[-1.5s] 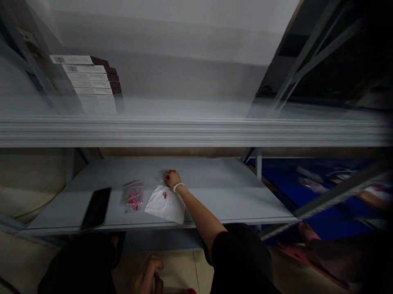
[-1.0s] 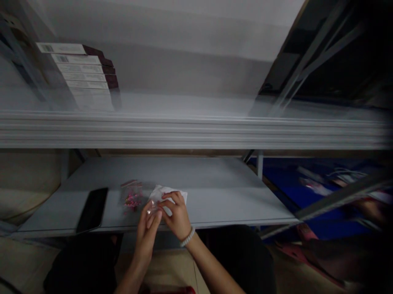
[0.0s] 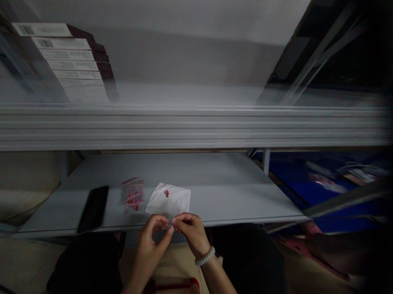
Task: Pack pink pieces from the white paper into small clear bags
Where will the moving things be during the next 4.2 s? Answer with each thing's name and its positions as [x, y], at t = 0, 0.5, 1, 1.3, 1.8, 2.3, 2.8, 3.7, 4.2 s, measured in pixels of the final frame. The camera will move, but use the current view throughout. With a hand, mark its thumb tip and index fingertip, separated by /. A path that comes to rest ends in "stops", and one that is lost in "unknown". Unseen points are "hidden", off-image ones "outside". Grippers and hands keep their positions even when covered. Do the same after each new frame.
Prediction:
small clear zip bag: [168, 225] [169, 226] [167, 232] [164, 228] [162, 230] [158, 225] [158, 222] [160, 221] [161, 221]
left hand: [169, 226]/[166, 223] [170, 229]/[171, 228] [166, 223]/[162, 232] [159, 229]/[156, 239] [168, 233]/[170, 216] [164, 225]/[160, 209] [164, 224]/[160, 209] [165, 221]/[162, 208] [166, 221]/[163, 209]
right hand: [172, 221]/[173, 223] [168, 226]/[171, 228] [172, 229]/[177, 232] [170, 226]/[175, 230] [172, 226]/[175, 224] [171, 203]/[171, 200] [173, 202]/[173, 199] [169, 197]/[170, 198] [169, 195]/[169, 195]

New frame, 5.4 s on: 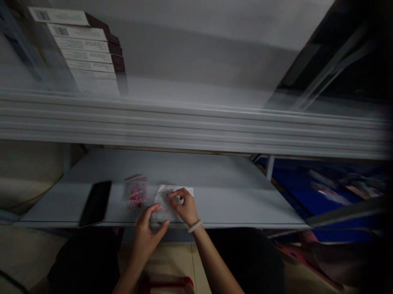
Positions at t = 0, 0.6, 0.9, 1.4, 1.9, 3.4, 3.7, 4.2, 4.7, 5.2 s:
cluster of small pink pieces: [169, 196] [167, 196] [163, 204] [168, 193] [163, 202] [155, 225] stops
right hand: [172, 200]/[168, 198] [168, 199]/[166, 197] [165, 207]/[162, 204] [169, 193]/[167, 194] [166, 202]/[163, 201] [175, 191]/[174, 193] [174, 190]/[172, 192] [167, 198]/[164, 199] [174, 194]/[172, 196] [172, 194]/[169, 194]

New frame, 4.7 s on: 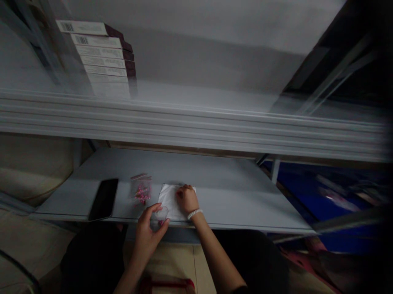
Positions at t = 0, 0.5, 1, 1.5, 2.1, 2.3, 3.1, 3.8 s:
small clear zip bag: [160, 216] [161, 215] [161, 218] [167, 222] [165, 220] [165, 221] [165, 224] [144, 190]
cluster of small pink pieces: [160, 223] [161, 223] [161, 223] [167, 229] [167, 227] [167, 225] [164, 228] [142, 201]
left hand: [165, 218]/[161, 206] [166, 218]/[162, 206] [164, 218]/[161, 205] [164, 216]/[162, 210] [157, 212]/[156, 215] [157, 214]/[157, 215] [156, 216]/[159, 223] [135, 177]/[137, 176]
right hand: [179, 194]/[177, 195] [177, 193]/[174, 193] [166, 213]/[166, 208] [174, 214]/[171, 214] [175, 211]/[180, 212] [174, 213]/[176, 214] [173, 215]/[171, 220] [148, 178]/[146, 175]

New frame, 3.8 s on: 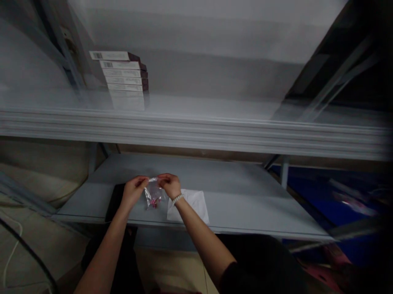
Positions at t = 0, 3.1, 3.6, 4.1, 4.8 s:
right hand: [160, 182]/[157, 179] [256, 263]/[254, 255] [257, 257]/[254, 250] [222, 274]/[219, 259] unknown

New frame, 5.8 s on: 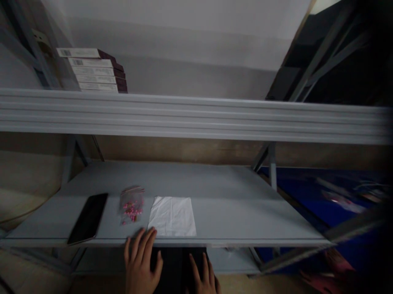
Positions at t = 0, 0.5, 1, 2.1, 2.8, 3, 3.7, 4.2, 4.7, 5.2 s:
small clear zip bag: [132, 203] [132, 203] [135, 199] [164, 221] [166, 232] [167, 233] [161, 225] [163, 227] [161, 220] [174, 208]
cluster of small pink pieces: hidden hidden hidden [173, 221] [164, 229] [164, 234] [160, 231] [157, 229] hidden hidden
left hand: [156, 252]/[158, 233] [152, 254]/[154, 238] [133, 207]/[135, 197] [149, 225]/[152, 234] [166, 215]/[163, 227] [166, 221]/[163, 229] [165, 231]/[162, 212] [171, 232]/[167, 205] [168, 222]/[166, 205] [178, 212]/[180, 201]
right hand: [197, 287]/[192, 256] [195, 281]/[188, 262] [136, 212]/[132, 198] [176, 217]/[175, 218] [164, 222]/[168, 225] [168, 223]/[171, 225] [172, 220]/[174, 226] [173, 219]/[175, 225] [179, 204]/[177, 210] [189, 193]/[182, 191]

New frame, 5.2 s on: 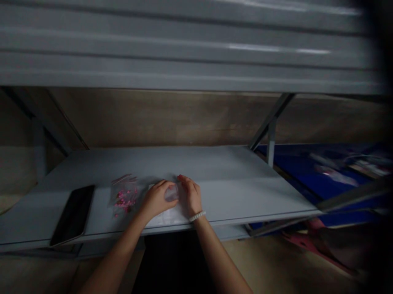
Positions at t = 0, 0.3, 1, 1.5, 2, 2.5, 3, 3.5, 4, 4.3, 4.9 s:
small clear zip bag: [171, 194] [179, 192] hidden hidden [176, 191] [170, 190] [170, 200] [171, 219] [171, 226] [170, 233] [168, 230]
left hand: [176, 199]/[176, 188] [180, 198]/[180, 188] [183, 191]/[186, 184] [184, 195]/[186, 184] [175, 198]/[177, 185] [177, 193]/[174, 176] [175, 203]/[169, 182] [163, 210]/[161, 218] [161, 216]/[159, 228] [167, 222]/[165, 232] [161, 215]/[161, 225]
right hand: [186, 179]/[179, 177] [187, 178]/[178, 176] [187, 178]/[179, 176] [188, 178]/[179, 177] [190, 178]/[181, 176] [196, 181]/[194, 177] [178, 201]/[178, 204] [181, 217]/[183, 223] [185, 221]/[181, 217] [173, 220]/[173, 224] [175, 217]/[171, 222]

